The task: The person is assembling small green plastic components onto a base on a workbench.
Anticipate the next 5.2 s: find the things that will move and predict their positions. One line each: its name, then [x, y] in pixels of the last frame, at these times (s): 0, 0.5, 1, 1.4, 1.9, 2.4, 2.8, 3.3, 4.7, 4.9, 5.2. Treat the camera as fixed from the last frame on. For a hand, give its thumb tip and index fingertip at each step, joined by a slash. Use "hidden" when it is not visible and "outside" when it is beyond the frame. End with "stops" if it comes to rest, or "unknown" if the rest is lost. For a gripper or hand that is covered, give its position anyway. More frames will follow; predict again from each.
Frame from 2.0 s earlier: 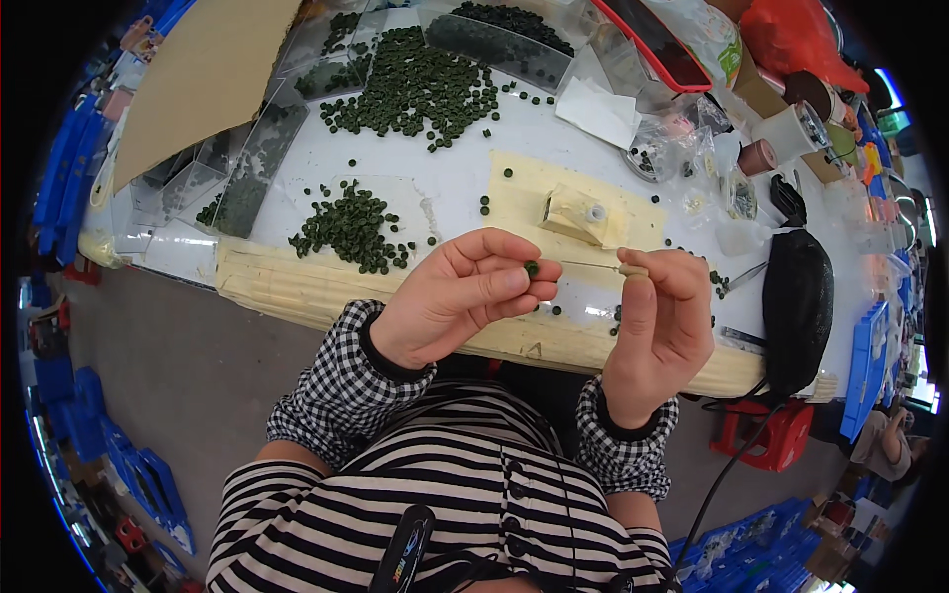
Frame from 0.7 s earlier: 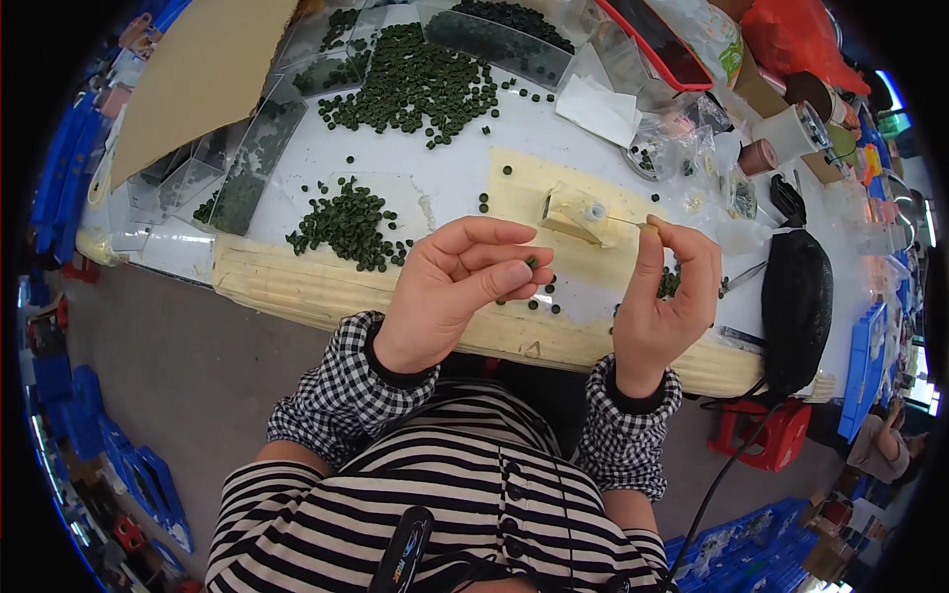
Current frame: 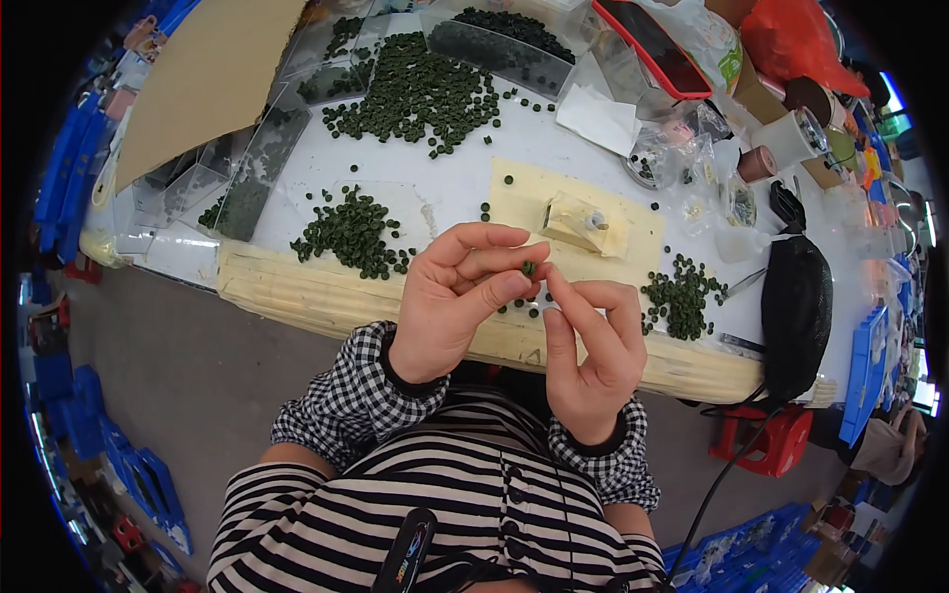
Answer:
thin glue needle with tan handle: [602, 225] [602, 225] [602, 225] [602, 225] [602, 225] [602, 225] [602, 225] [602, 225] [574, 286] [569, 285] [566, 283]
small green bead: [528, 268] [535, 283] [538, 288] [534, 290] [535, 292] [532, 293] [485, 240] [480, 226] stops
small green bead: hidden hidden hidden hidden hidden hidden [474, 284] [474, 284] [529, 288] stops
left hand: [513, 280]/[519, 233] [522, 297]/[526, 269] [523, 300]/[534, 280] [518, 301]/[534, 278] [517, 302]/[534, 282] [516, 302]/[532, 283] [474, 246]/[482, 232] [470, 286]/[477, 267] [502, 277]/[539, 269] unknown
right hand: [545, 311]/[552, 274] [538, 322]/[543, 283] [539, 320]/[547, 284] [537, 318]/[541, 287] [539, 322]/[537, 291] [540, 325]/[537, 292] [593, 294]/[602, 263] [591, 299]/[597, 268] [595, 275]/[594, 267] [586, 273]/[589, 269] [582, 271]/[588, 270]

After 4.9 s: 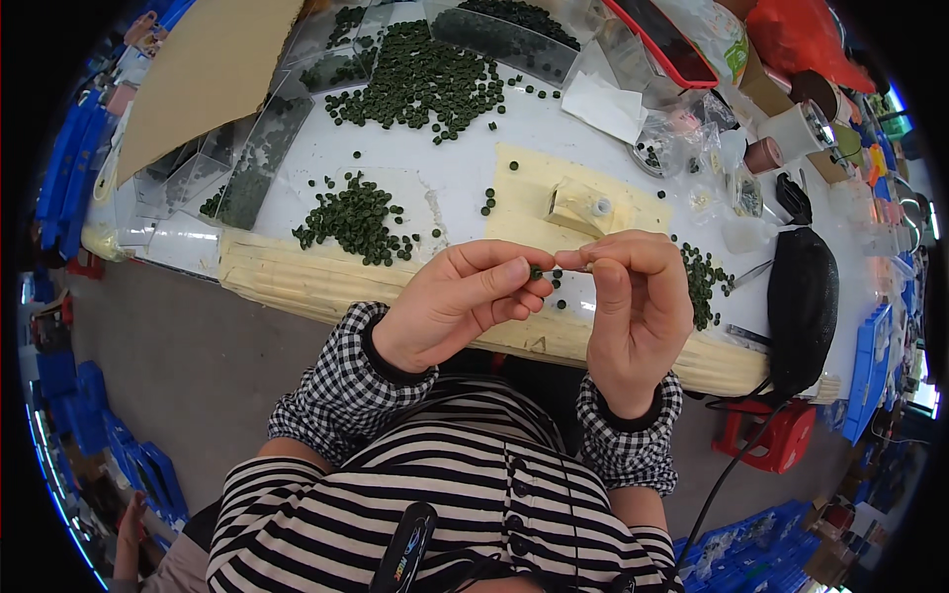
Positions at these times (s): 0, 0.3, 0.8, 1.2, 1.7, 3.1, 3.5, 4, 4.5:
thin glue needle with tan handle: [575, 268] [572, 267] [621, 209] [611, 211] stops
small green bead: [534, 273] [535, 272] [529, 260] [529, 260] [535, 268] [540, 281] [532, 281] [524, 280] [507, 251]
right hand: [593, 257]/[595, 253] [589, 256]/[594, 255] [634, 207]/[645, 210] [603, 248]/[612, 222] [540, 305]/[543, 266] [543, 312]/[546, 278] unknown

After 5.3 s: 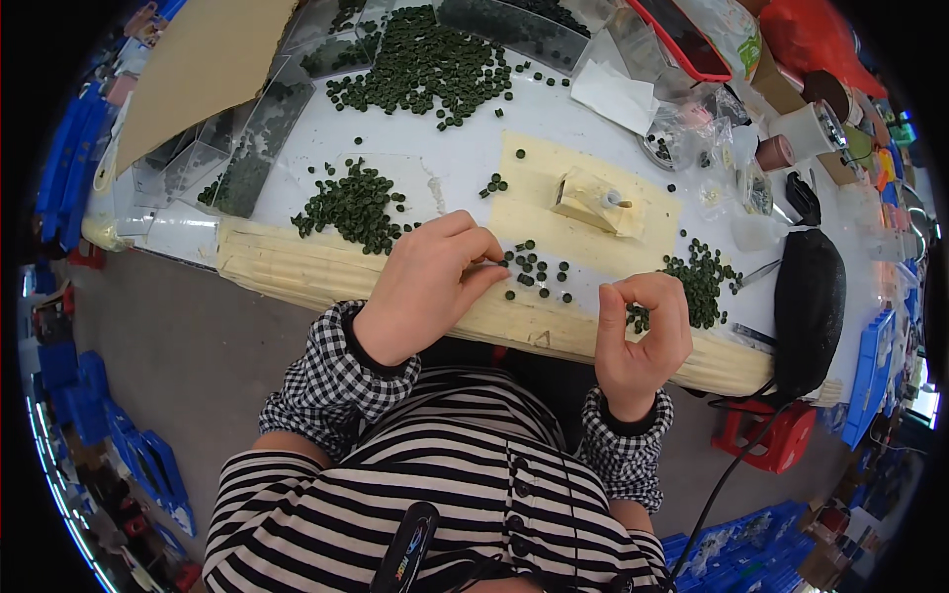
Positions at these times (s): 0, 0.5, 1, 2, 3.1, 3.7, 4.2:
thin glue needle with tan handle: [621, 203] [621, 203] [627, 250] [584, 272] [611, 201] stops
small green bead: [503, 262] [506, 234] [532, 251] [540, 278] [539, 264] stops
left hand: [497, 274]/[492, 256] [489, 245]/[502, 215] [507, 249]/[541, 236] [514, 263]/[545, 277] [527, 274]/[537, 247] [521, 273]/[532, 248] [521, 276]/[538, 255]
right hand: [602, 283]/[620, 295] [636, 217]/[646, 196] [646, 257]/[656, 243] [609, 269]/[597, 255] [562, 296]/[567, 258] [543, 304]/[550, 265] [545, 307]/[548, 268]

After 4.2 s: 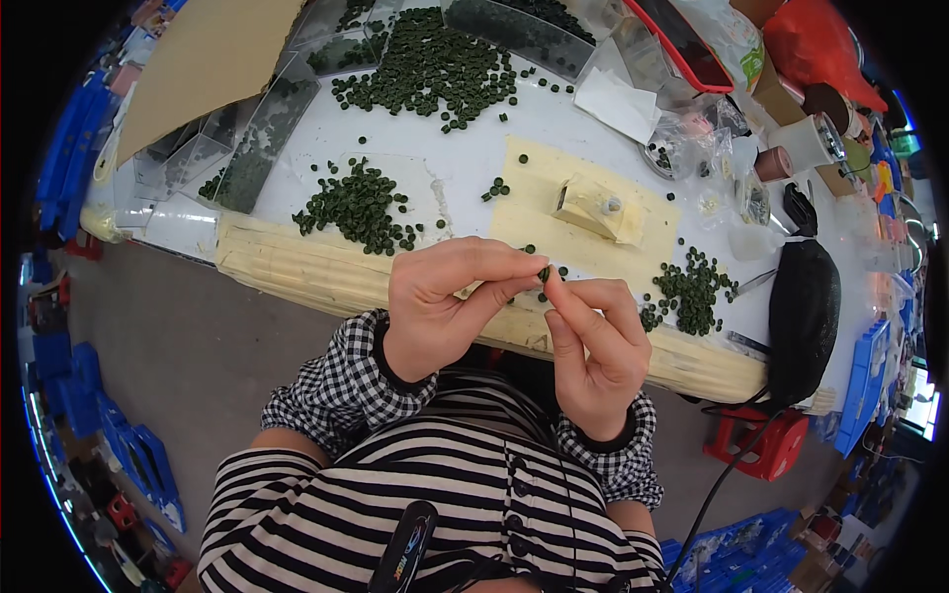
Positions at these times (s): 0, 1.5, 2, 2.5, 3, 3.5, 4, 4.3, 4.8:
thin glue needle with tan handle: [611, 208] [611, 208] [611, 208] [613, 207] [585, 276] [575, 274] [626, 242] [626, 208] [624, 210]
small green bead: [544, 274] [496, 225] [490, 210] stops
small green bead: hidden [509, 258] [511, 259] [521, 250] [536, 276] [537, 281] [529, 270] [525, 253] [536, 265]
left hand: [522, 280]/[539, 259] [484, 232]/[492, 216] [503, 265]/[507, 248] [502, 250]/[525, 231] [512, 260]/[546, 269] [514, 262]/[543, 275] [510, 257]/[537, 264] [509, 255]/[525, 235] [520, 279]/[533, 246]
right hand: [544, 311]/[549, 273] [602, 287]/[607, 256] [619, 279]/[623, 251] [621, 217]/[632, 200] [612, 271]/[613, 256] [596, 266]/[596, 259] [647, 241]/[647, 238] [641, 214]/[651, 208] [557, 294]/[563, 260]

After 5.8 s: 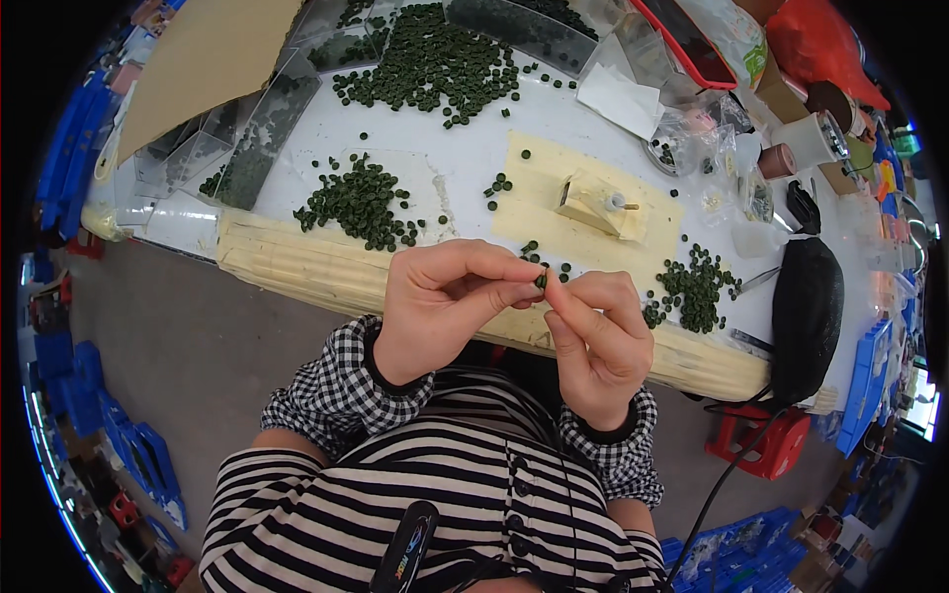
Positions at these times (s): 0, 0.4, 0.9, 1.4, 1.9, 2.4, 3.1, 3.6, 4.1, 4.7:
small green bead: [541, 280] [544, 283] [542, 293] [545, 287] [544, 290] [549, 286] [551, 292] [548, 296] [528, 251] hidden
left hand: [520, 292]/[535, 271] [521, 293]/[535, 272] [522, 301]/[538, 281] [522, 296]/[539, 276] [522, 296]/[538, 279] [525, 295]/[541, 272] [525, 300]/[544, 280] [525, 305]/[543, 283] [507, 263]/[516, 247] [520, 249]/[521, 236]
right hand: [543, 311]/[546, 275] [547, 313]/[554, 279] [539, 323]/[543, 292] [550, 319]/[553, 282] [546, 323]/[548, 287] [549, 319]/[555, 285] [548, 320]/[554, 288] [549, 324]/[548, 297] [577, 295]/[586, 258] [615, 286]/[624, 253]

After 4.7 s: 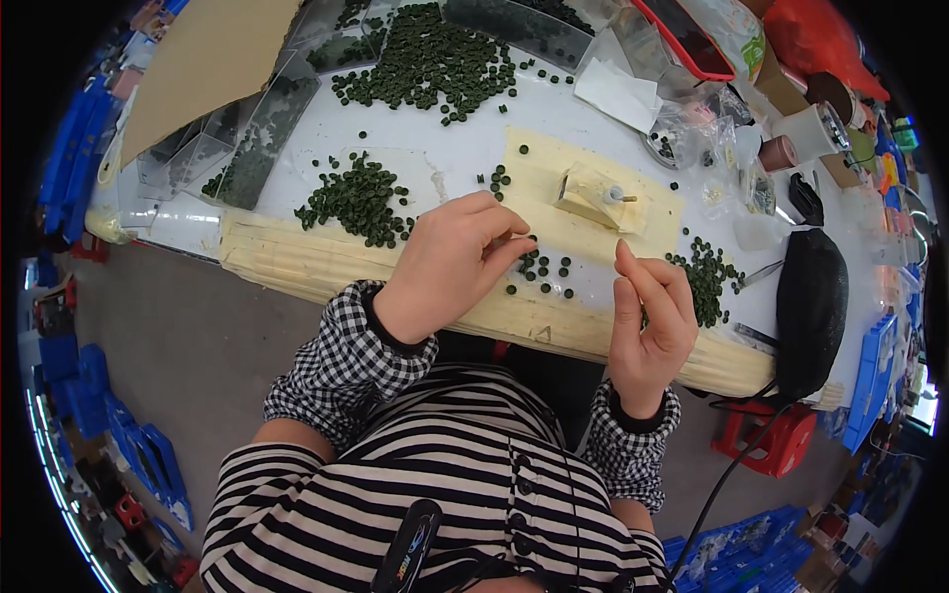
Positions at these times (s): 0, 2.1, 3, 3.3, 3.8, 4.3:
thin glue needle with tan handle: [626, 197] [586, 261] [626, 199] stops
small green bead: [531, 239] hidden [535, 247] [543, 255] [543, 261] [543, 274]
right hand: [615, 279]/[623, 245] [611, 260]/[614, 248] [614, 239]/[628, 210] [547, 293]/[555, 253] [544, 302]/[550, 260] [548, 307]/[547, 272]

